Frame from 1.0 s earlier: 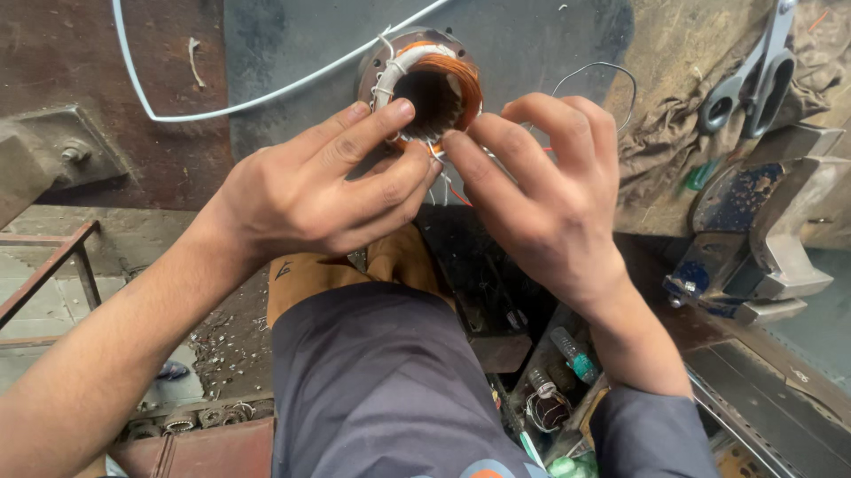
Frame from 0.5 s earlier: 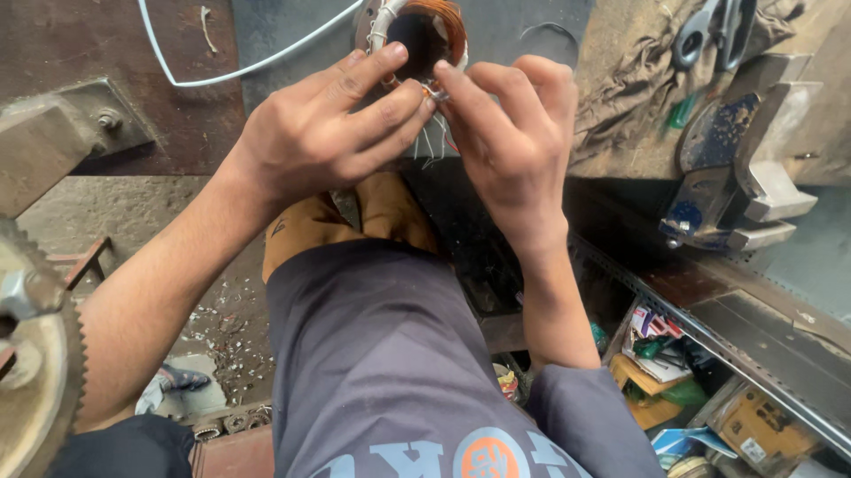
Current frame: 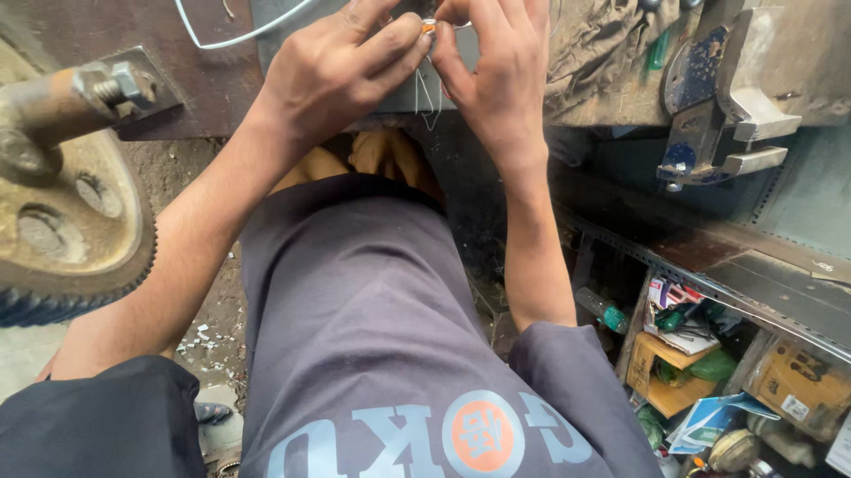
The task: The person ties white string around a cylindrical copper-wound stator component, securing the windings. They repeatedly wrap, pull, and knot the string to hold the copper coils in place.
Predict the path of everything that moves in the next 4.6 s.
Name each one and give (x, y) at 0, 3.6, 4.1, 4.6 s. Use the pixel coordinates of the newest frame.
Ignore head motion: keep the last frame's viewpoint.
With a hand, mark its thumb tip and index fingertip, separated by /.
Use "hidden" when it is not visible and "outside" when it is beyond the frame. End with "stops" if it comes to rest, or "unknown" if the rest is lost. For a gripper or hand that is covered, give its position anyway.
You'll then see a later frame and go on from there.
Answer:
copper-wound stator with lead wires: (415, 5) hidden hidden (402, 44)

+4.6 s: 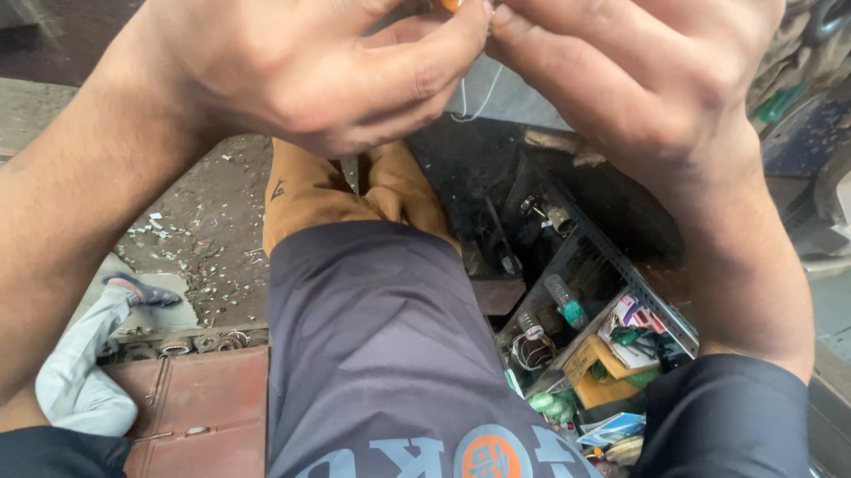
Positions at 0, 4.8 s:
white string: (473, 101) (484, 32)
right hand: (531, 65)/(534, 64) (501, 65)/(476, 12)

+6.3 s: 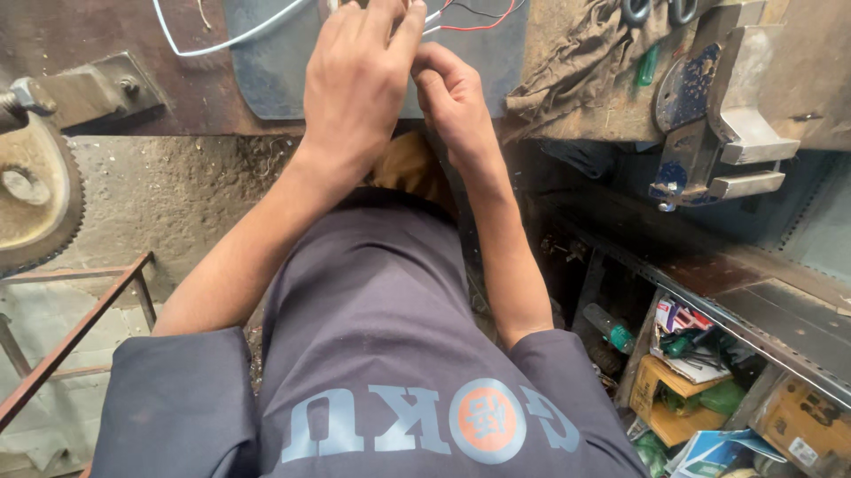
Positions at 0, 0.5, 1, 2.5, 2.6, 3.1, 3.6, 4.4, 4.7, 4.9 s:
copper-wound stator with lead wires: (386, 7) (375, 20) (385, 29) (392, 28) (393, 26) (393, 27) (385, 27) (365, 12) stops
white string: hidden (393, 60) (403, 60) (413, 65) (412, 62) (414, 55) (417, 44) (414, 83) (401, 57) (400, 33)
left hand: (396, 52)/(411, 3) (390, 77)/(384, 30) (374, 61)/(376, 47) (379, 65)/(379, 60) (379, 67)/(380, 59) (386, 67)/(380, 47) (383, 51)/(382, 30) (381, 60)/(383, 43) (376, 57)/(384, 45) (376, 56)/(378, 40)
right hand: (400, 45)/(378, 35) (417, 69)/(395, 59) (429, 70)/(405, 61) (424, 66)/(410, 73) (426, 65)/(413, 76) (428, 46)/(418, 48) (413, 29)/(406, 11) (424, 102)/(422, 114) (439, 6)/(421, 32) (401, 60)/(391, 15)

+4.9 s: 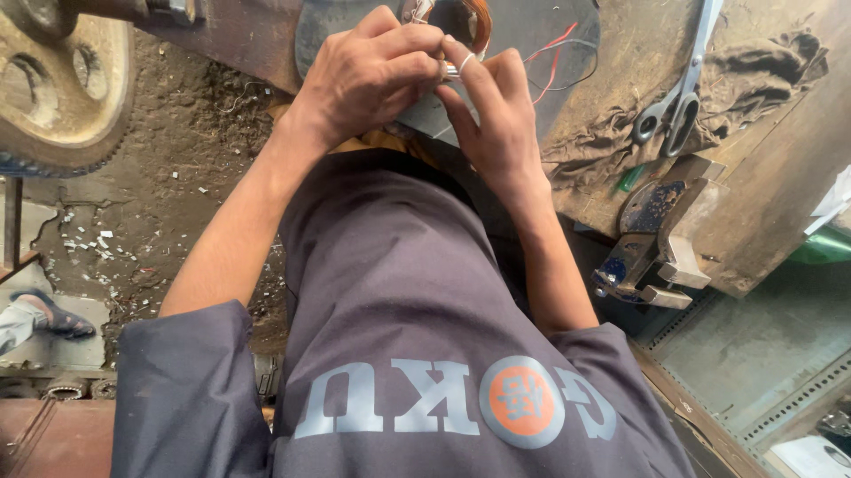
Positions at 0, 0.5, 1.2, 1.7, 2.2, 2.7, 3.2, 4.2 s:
copper-wound stator with lead wires: (447, 27) (452, 33) (450, 33) (450, 22) (453, 24) (442, 21) (441, 36) (440, 64)
white string: (465, 64) (466, 70) (467, 67) (480, 46) (491, 105) (465, 199) (464, 251) (434, 112)
left hand: (435, 72)/(448, 62) (451, 86)/(453, 59) (439, 82)/(446, 63) (456, 75)/(468, 52) (475, 63)/(494, 45) (435, 59)/(452, 45) (391, 41)/(412, 24) (410, 127)/(439, 112)
right hand: (454, 85)/(466, 45) (456, 75)/(463, 71) (450, 85)/(457, 67) (444, 43)/(452, 8) (612, 15)/outside (520, 344)/(525, 338) (562, 453)/(563, 458) (494, 90)/(483, 73)

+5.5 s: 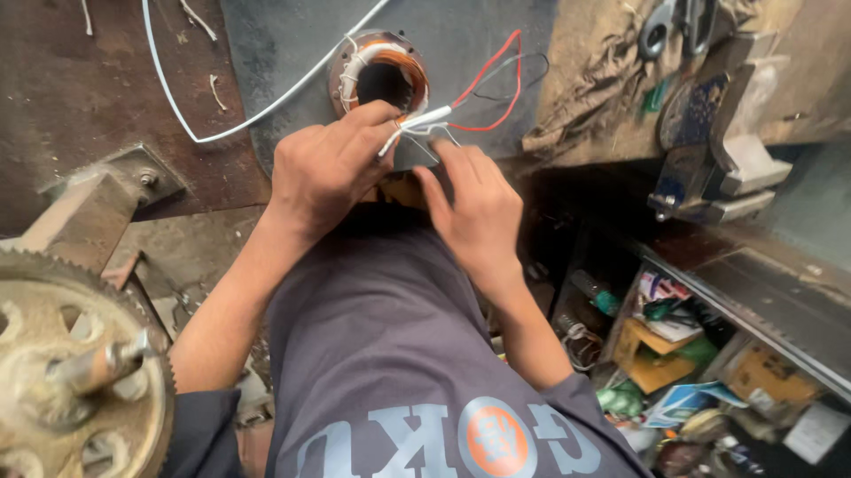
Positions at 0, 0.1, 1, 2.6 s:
white string: (423, 138) (410, 132) (441, 187) hidden
left hand: (392, 142)/(392, 122) (392, 129)/(389, 115) (391, 115)/(389, 106) unknown
right hand: (426, 160)/(441, 137) (410, 144)/(417, 136) (495, 321)/(504, 323) unknown

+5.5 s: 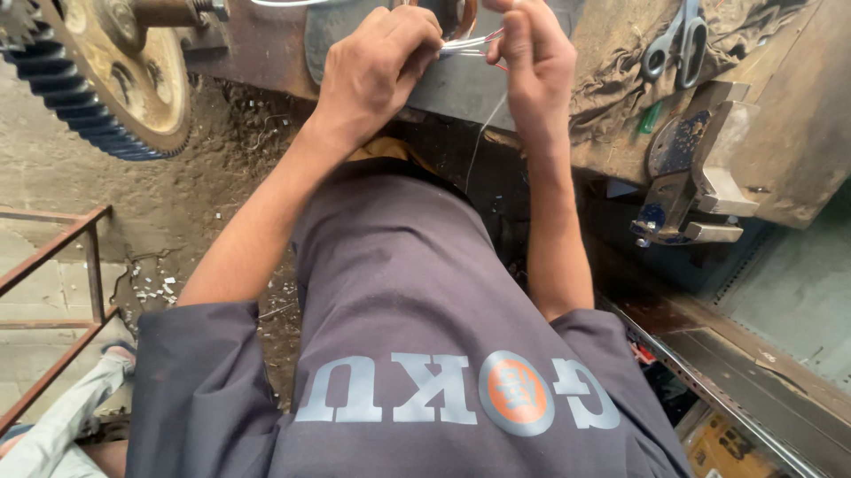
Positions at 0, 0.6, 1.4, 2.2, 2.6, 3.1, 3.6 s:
copper-wound stator with lead wires: (441, 16) (435, 6) (438, 12) (440, 5) (424, 10) (416, 28) (420, 30)
white string: hidden (451, 76) (469, 181) (497, 62) (485, 168) (531, 297) (527, 288)
left hand: (436, 47)/(435, 39) (441, 50)/(453, 29) (452, 53)/(453, 28) (470, 35)/(472, 12) (422, 49)/(429, 33) (407, 66)/(408, 56) (405, 73)/(410, 64)

